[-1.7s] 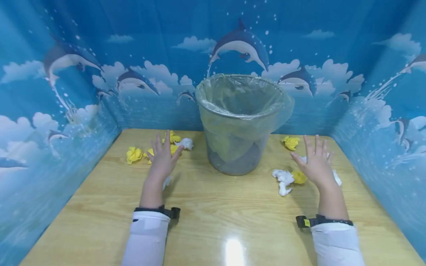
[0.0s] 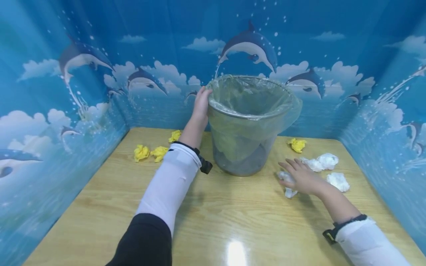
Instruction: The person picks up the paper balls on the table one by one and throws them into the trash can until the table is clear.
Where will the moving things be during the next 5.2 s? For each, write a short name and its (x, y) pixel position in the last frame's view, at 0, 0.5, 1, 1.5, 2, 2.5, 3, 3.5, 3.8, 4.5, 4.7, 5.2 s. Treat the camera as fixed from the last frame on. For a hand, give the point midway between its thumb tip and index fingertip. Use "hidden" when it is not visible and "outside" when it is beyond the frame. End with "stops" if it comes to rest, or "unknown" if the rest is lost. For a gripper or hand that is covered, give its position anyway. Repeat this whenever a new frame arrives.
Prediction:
white crumpled paper ball: (288, 183) (288, 183) (288, 184) (290, 183) (289, 183) (286, 181) (284, 181) (285, 177) (289, 169) (307, 134) (311, 123) (307, 95)
right hand: (279, 172) (280, 178) (281, 185) (283, 183) (283, 183) (280, 183) (279, 185) (281, 181) (284, 172) (301, 136) (305, 124) (301, 95)

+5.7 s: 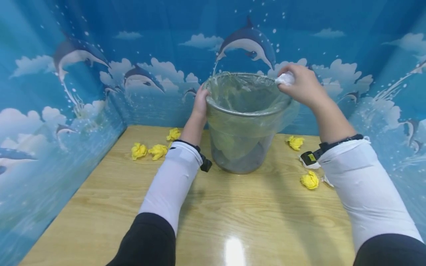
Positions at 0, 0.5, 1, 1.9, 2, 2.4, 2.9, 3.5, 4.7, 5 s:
white crumpled paper ball: (285, 78) (268, 77) (257, 81) (243, 144) stops
right hand: (278, 79) (262, 78) (250, 83) (246, 79) (247, 79) unknown

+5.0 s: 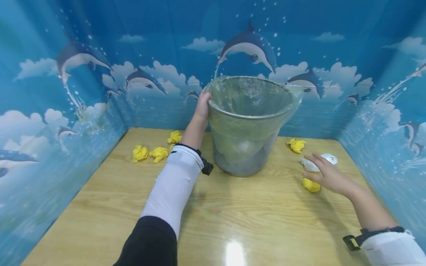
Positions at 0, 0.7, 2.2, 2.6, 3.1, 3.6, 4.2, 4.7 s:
yellow crumpled paper ball: (311, 185) (311, 185) (307, 184) (306, 184) (305, 184) (305, 183) (305, 182) (305, 172)
right hand: (302, 166) (303, 180) (301, 186) (300, 186) (299, 187) (300, 187) (300, 186) (301, 175)

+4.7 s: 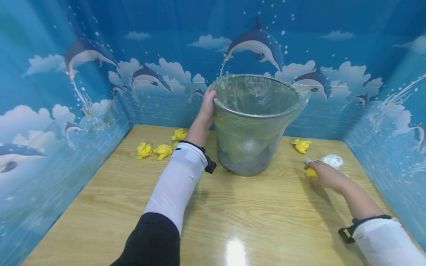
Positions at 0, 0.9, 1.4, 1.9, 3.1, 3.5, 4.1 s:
yellow crumpled paper ball: (311, 172) (320, 132) (322, 108) (312, 87) (267, 85) (263, 88) (240, 161)
right hand: (306, 175) (312, 134) (314, 109) (303, 89) (258, 87) (255, 90) (255, 85)

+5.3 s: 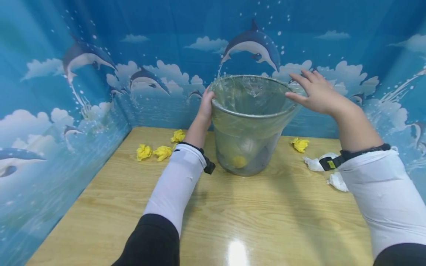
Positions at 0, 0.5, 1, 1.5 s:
right hand: (288, 82) (310, 99) (327, 123) (332, 145)

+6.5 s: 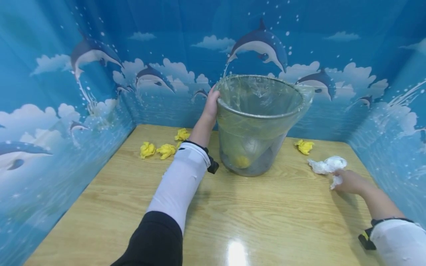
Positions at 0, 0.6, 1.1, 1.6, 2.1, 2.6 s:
white crumpled paper ball: hidden hidden (348, 136) (338, 103) (323, 77) (295, 66)

